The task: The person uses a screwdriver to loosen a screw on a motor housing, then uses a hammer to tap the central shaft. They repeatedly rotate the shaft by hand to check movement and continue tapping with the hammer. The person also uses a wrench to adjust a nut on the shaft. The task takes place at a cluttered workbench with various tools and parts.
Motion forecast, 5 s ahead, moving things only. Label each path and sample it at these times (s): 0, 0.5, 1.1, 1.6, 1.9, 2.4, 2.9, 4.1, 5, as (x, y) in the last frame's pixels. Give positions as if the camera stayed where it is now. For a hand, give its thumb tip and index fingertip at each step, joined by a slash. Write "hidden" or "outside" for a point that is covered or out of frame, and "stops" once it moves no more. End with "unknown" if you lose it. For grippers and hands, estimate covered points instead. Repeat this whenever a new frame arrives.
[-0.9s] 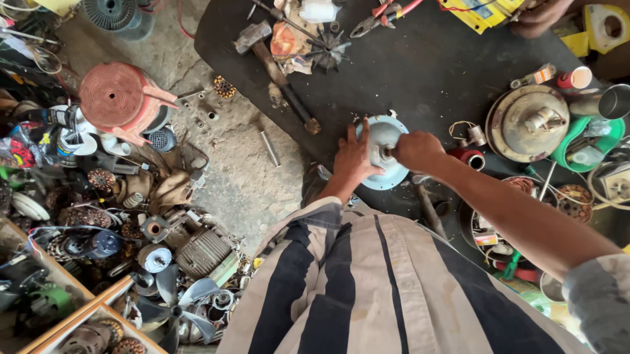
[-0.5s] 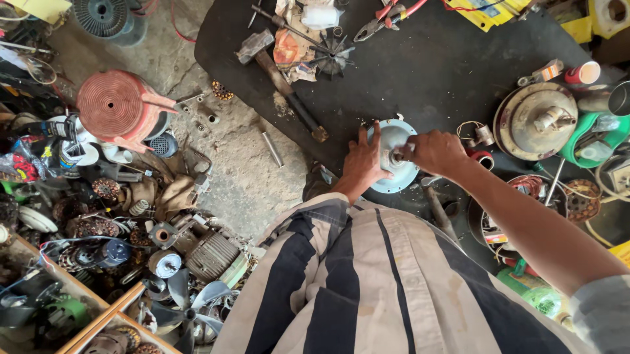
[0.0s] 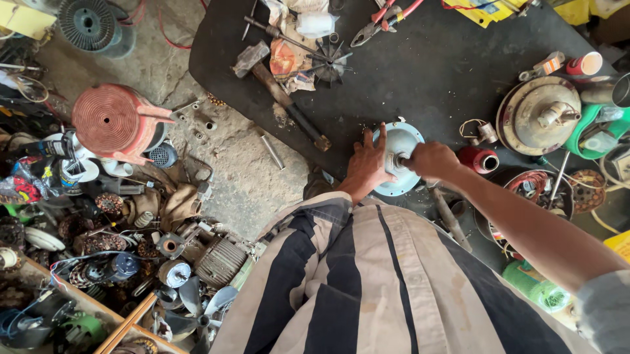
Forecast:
light blue round motor housing with shaft: (398, 159) (397, 162) (396, 161) (399, 161) (405, 166) (492, 172) (571, 329) (393, 203) (385, 164)
small hammer with dark handle: (447, 214) (447, 214) (447, 214) (447, 214) (447, 214) (447, 214) hidden hidden (429, 195)
left hand: (395, 185)/(382, 124) (392, 187)/(385, 124) (390, 186)/(388, 123) (390, 174)/(384, 118) (371, 189)/(366, 134) (434, 232)/(455, 175) (544, 293)/(520, 207) (391, 201)/(386, 176) (405, 166)/(393, 142)
right hand: (405, 164)/(416, 173) (419, 170)/(412, 158) (405, 166)/(406, 170) (411, 169)/(418, 166) (419, 167)/(431, 169) outside/(607, 140) outside (407, 112)/(387, 128) (436, 226)/(443, 200)

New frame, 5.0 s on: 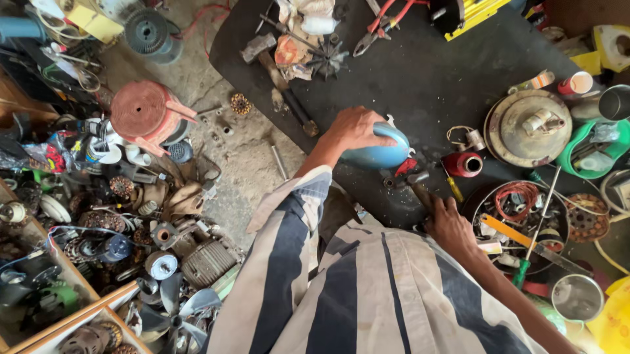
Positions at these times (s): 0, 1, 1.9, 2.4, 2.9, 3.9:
light blue round motor housing with shaft: (377, 148) (383, 150) (362, 179) (353, 174) (354, 175) (386, 148)
small hammer with dark handle: (425, 198) (391, 188) (433, 218) stops
left hand: (394, 147)/(387, 130) (400, 149)/(387, 122) (355, 154)/(364, 130) (345, 154)/(357, 129) (346, 156)/(359, 131) (377, 143)/(372, 124)
right hand: (426, 221)/(434, 196) (394, 202)/(401, 192) (379, 175)/(378, 164) (378, 158)/(379, 166) (378, 174)/(380, 181) (389, 161)/(393, 135)

